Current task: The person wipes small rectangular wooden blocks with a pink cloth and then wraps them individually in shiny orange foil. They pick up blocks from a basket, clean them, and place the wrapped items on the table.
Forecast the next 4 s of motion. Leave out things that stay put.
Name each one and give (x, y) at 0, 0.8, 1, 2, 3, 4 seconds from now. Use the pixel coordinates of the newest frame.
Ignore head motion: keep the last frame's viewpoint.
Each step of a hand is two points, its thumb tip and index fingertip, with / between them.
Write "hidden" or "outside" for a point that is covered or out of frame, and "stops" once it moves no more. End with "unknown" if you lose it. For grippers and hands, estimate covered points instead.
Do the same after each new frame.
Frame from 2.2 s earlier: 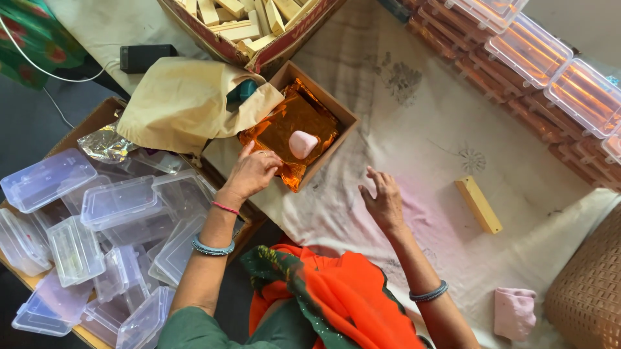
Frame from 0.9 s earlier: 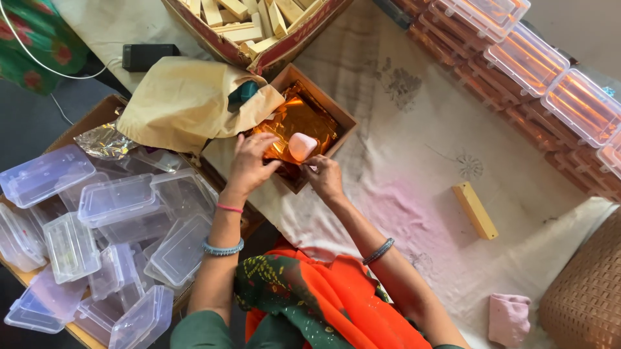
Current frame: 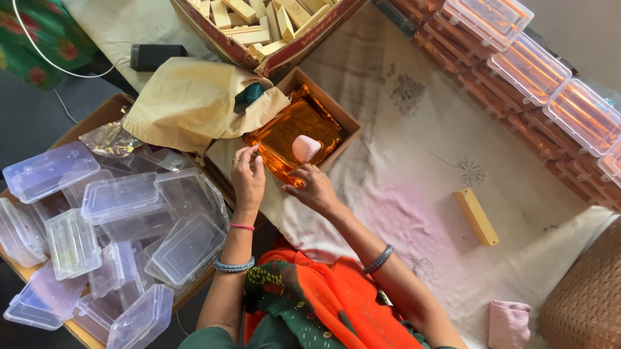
orange and silver foil sheet: (291, 136) (292, 132) (292, 133) (288, 138) (285, 141) (279, 149)
left hand: (259, 156)/(258, 146) (283, 166)/(283, 160) (289, 172)/(291, 162) (291, 163)/(279, 155) (297, 164)/(294, 164) (305, 205)/(302, 181)
right hand: (286, 188)/(292, 176) (300, 170)/(304, 171) (303, 168)/(303, 171) (311, 166)/(307, 168) (316, 163)/(313, 163) (464, 197)/(478, 193)

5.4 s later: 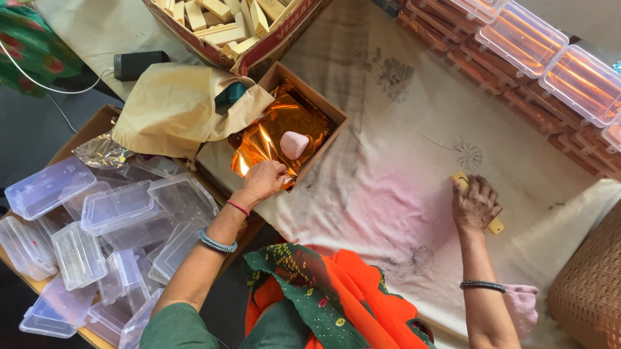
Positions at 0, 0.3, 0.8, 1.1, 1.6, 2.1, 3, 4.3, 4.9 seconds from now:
orange and silver foil sheet: (268, 147) (268, 137) (286, 107) (389, 140) (423, 187) (452, 215) (350, 185) (409, 180) (417, 199)
left hand: (286, 177)/(283, 175) (291, 157)/(287, 157) (331, 96)/(327, 96) (435, 160)/(435, 159) (452, 183)/(451, 186) (445, 172)/(450, 176) (369, 177)/(380, 180) (386, 196)/(386, 200) (413, 185)/(416, 182)
right hand: (454, 180)/(469, 176) (453, 181)/(469, 176) (453, 184)/(470, 179) (455, 192)/(480, 181) (478, 193)/(464, 186) (465, 208)/(448, 189) (405, 201)/(413, 184) (437, 187)/(434, 182) (434, 204)/(430, 204)

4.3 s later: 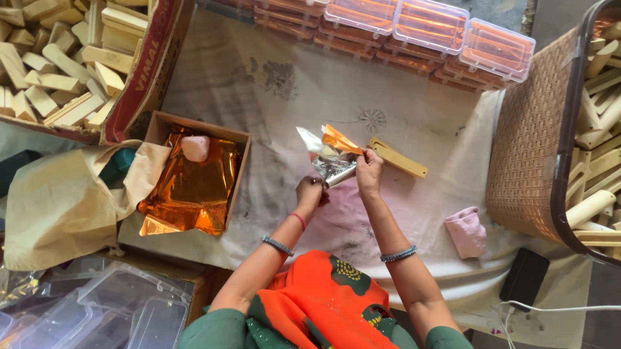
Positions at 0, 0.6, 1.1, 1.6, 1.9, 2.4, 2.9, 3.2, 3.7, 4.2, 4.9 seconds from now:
orange and silver foil sheet: (332, 155) (344, 172) (345, 177) (350, 186) (350, 190) (345, 191) (346, 178) (346, 177) (346, 179) (340, 182) (339, 181)
rectangular wooden block: (398, 158) (398, 158) (398, 158) (398, 158) (398, 158) (398, 158) (397, 154) (397, 154) (405, 150) (357, 154) (353, 153)
left hand: (320, 179)/(321, 182) (329, 164)/(331, 160) (344, 186)/(344, 170) (339, 186)/(340, 175) (348, 185)/(345, 172) (356, 187)/(356, 168) (355, 193)/(358, 166) (355, 194)/(358, 165) (355, 195)/(358, 166) (354, 196)/(356, 167) (351, 196)/(350, 172)
right hand: (357, 152)/(352, 149) (364, 166)/(361, 167) (368, 172)/(371, 169) (380, 172)/(377, 177) (371, 174)/(376, 160) (380, 165)/(381, 171) (399, 168)/(405, 153) (394, 164)/(401, 150) (403, 163)/(411, 148) (362, 165)/(365, 149) (357, 163)/(362, 147)

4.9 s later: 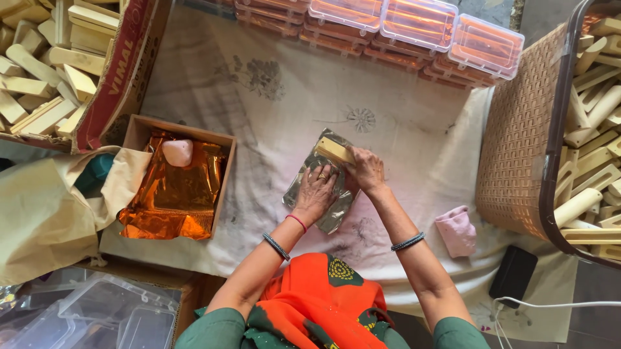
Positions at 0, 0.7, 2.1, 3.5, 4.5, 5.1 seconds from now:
orange and silver foil sheet: (325, 181) (324, 180) (335, 187) (335, 184) (336, 183) (334, 190)
rectangular wooden block: (339, 153) (339, 152) (352, 159) (346, 159) (350, 163) (347, 164)
left hand: (338, 196)/(336, 172) (338, 196)/(336, 172) (333, 158)/(339, 139) (322, 158)/(333, 130) (334, 165)/(334, 140) (331, 152)/(331, 130)
right hand: (343, 163)/(348, 146) (343, 164)/(348, 147) (365, 154)/(369, 151) (355, 173)/(356, 154) (361, 151)/(369, 136) (363, 158)/(362, 154)

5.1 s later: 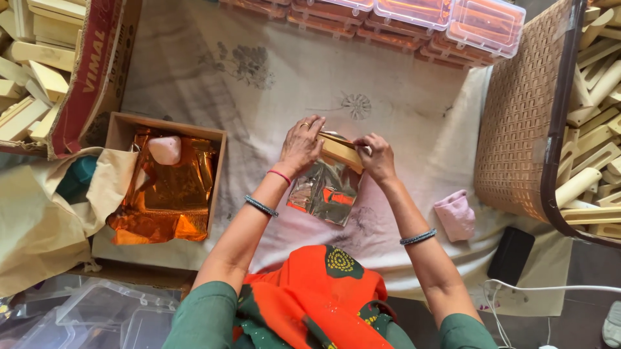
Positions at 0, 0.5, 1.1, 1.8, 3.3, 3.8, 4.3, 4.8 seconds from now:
orange and silver foil sheet: (328, 182) (327, 186) (328, 185) (340, 160) (326, 162) (330, 163) (332, 171) (329, 179)
rectangular wooden block: (341, 154) (339, 157) (342, 156) (343, 155) (327, 154) (332, 146) (338, 144) (335, 150)
left hand: (323, 142)/(323, 119) (328, 154)/(334, 128) (327, 155)/(328, 144) (327, 153)/(327, 141) (321, 171)/(297, 163) (315, 173)/(306, 174) (299, 176)/(298, 181) (295, 170)/(289, 169)
right hand: (358, 148)/(356, 144) (356, 159)/(355, 155) (357, 168)/(357, 165) (369, 158)/(370, 154) (339, 166)/(344, 156) (343, 162)/(344, 146) (348, 161)/(350, 145) (343, 167)/(348, 149)

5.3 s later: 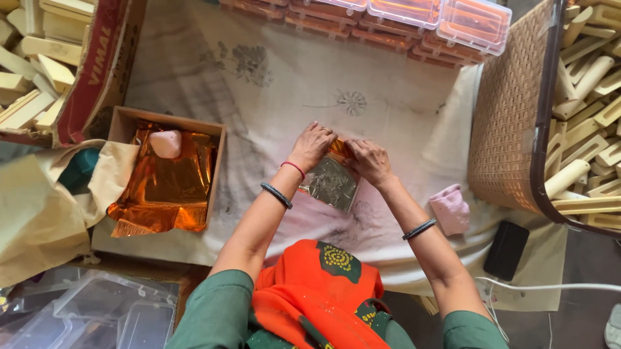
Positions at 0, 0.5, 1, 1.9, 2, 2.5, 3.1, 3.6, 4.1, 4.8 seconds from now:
left hand: (327, 143)/(335, 137) (327, 141)/(332, 139) (330, 149)/(332, 129) (328, 153)/(329, 137) (327, 152)/(328, 137) (327, 154)/(329, 143) (326, 156)/(327, 142) (310, 158)/(312, 133) (326, 156)/(324, 147) (322, 163)/(322, 154)
right hand: (345, 161)/(349, 144) (359, 162)/(367, 139) (358, 163)/(361, 145) (359, 162)/(361, 144) (358, 162)/(361, 144) (354, 167)/(360, 147) (351, 168)/(357, 146) (353, 169)/(353, 150) (351, 166)/(354, 150) (350, 173)/(352, 156)

